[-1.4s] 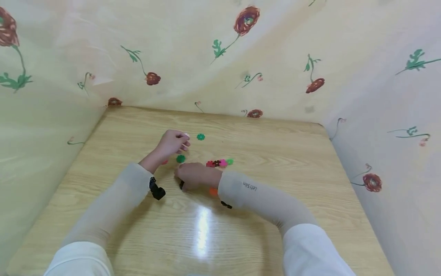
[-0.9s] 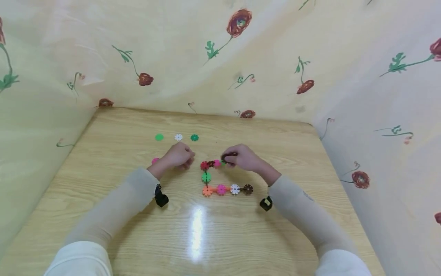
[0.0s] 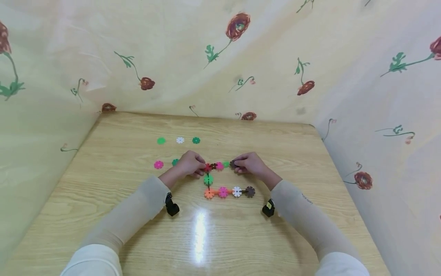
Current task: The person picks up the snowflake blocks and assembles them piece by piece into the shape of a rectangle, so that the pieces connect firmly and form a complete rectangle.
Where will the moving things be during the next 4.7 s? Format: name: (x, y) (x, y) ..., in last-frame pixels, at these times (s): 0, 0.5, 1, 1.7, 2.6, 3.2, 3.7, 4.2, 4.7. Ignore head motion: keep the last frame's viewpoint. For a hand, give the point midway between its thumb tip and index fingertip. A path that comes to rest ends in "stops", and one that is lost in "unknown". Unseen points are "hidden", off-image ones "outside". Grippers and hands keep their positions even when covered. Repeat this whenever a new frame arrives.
dark green snowflake block: (196, 140) (196, 140) (196, 140) (196, 140) (196, 140) (202, 141) (223, 153) (244, 167) (241, 165)
left hand: (213, 166) (215, 164) (215, 163) (215, 163) (217, 162) (217, 163) (216, 163) (220, 162) (239, 168)
right hand: (241, 162) (240, 164) (240, 164) (239, 163) (213, 137) (211, 142) unknown

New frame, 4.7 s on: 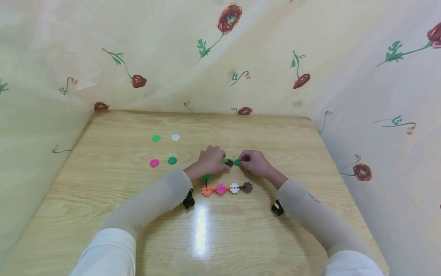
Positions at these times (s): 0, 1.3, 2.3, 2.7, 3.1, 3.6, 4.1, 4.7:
dark green snowflake block: (172, 160) (172, 160) (172, 160) (172, 160) (172, 160) (172, 160) (174, 153) (240, 147)
left hand: (236, 164) (236, 167) (237, 165) (212, 157) (208, 163) (209, 162) unknown
right hand: (246, 163) (242, 163) (244, 160) (247, 149) (204, 146) (179, 157) (184, 152) (247, 144)

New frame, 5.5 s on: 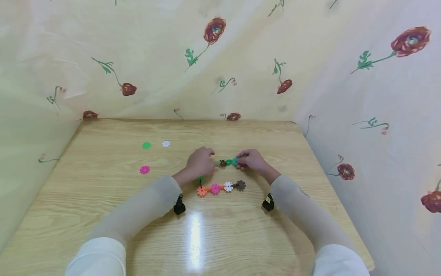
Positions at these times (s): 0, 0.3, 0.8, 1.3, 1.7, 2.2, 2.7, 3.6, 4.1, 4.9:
multicolored snowflake block assembly: (210, 182) (211, 184) (211, 184) (212, 187) (211, 187) (211, 183) (211, 185) (208, 198) stops
brown snowflake block: (223, 163) (225, 162) (224, 164) (224, 164) (224, 164) (222, 164) (221, 165) (197, 178) stops
dark green snowflake block: (229, 162) (228, 162) (229, 163) (229, 163) (228, 164) (228, 162) (227, 163) (198, 172) stops
dark green snowflake block: (235, 162) (233, 162) (232, 163) (233, 162) (232, 162) (233, 161) (232, 162) (200, 167) stops
white snowflake block: (166, 143) (166, 143) (166, 143) (166, 143) (166, 143) (166, 143) (166, 143) (166, 143) (166, 143) (183, 142)
left hand: (223, 160) (235, 164) (235, 168) (235, 167) (234, 166) (202, 163) (203, 170) (196, 206) (196, 172) (204, 165)
right hand: (243, 159) (242, 160) (241, 161) (241, 160) (240, 160) (244, 157) (254, 177) (226, 169) (195, 146) (190, 143)

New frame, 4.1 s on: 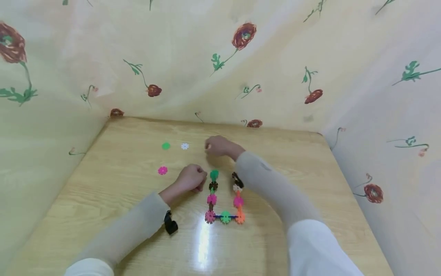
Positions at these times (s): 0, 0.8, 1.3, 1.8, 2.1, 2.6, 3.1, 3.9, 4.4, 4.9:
white snowflake block: (185, 146) (202, 147) (225, 168) (224, 172) (221, 172) (219, 174) stops
left hand: (212, 179) (221, 172) (223, 174) (221, 173) (220, 173) (220, 173) (220, 173) (211, 173) (214, 191) (215, 198)
right hand: (213, 151) (209, 148) (231, 168) (229, 173) (227, 173) (226, 176) (224, 175) (223, 171) (225, 170) (224, 217)

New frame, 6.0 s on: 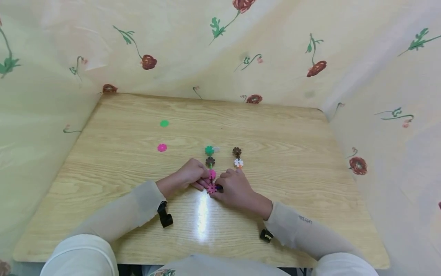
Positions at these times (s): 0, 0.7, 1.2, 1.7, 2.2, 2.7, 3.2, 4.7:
light green snowflake block: (165, 123) (165, 123) (165, 120) (168, 124) (192, 130) (219, 137) (227, 142) (230, 149)
left hand: (217, 178) (206, 165) (173, 121) (175, 125) (198, 129) (225, 135) (234, 142) (235, 147)
right hand: (221, 193) (228, 164) (246, 135) (247, 132) (240, 134) (246, 147) stops

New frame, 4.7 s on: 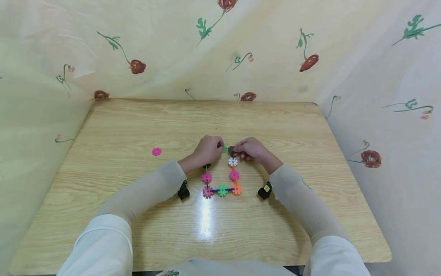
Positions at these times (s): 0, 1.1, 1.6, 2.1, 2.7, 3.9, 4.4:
left hand: (230, 147) (236, 150) (235, 151) (235, 150) (235, 153) (165, 148) (151, 146)
right hand: (240, 149) (242, 151) (242, 152) (242, 153) (242, 153) (249, 137) (233, 139)

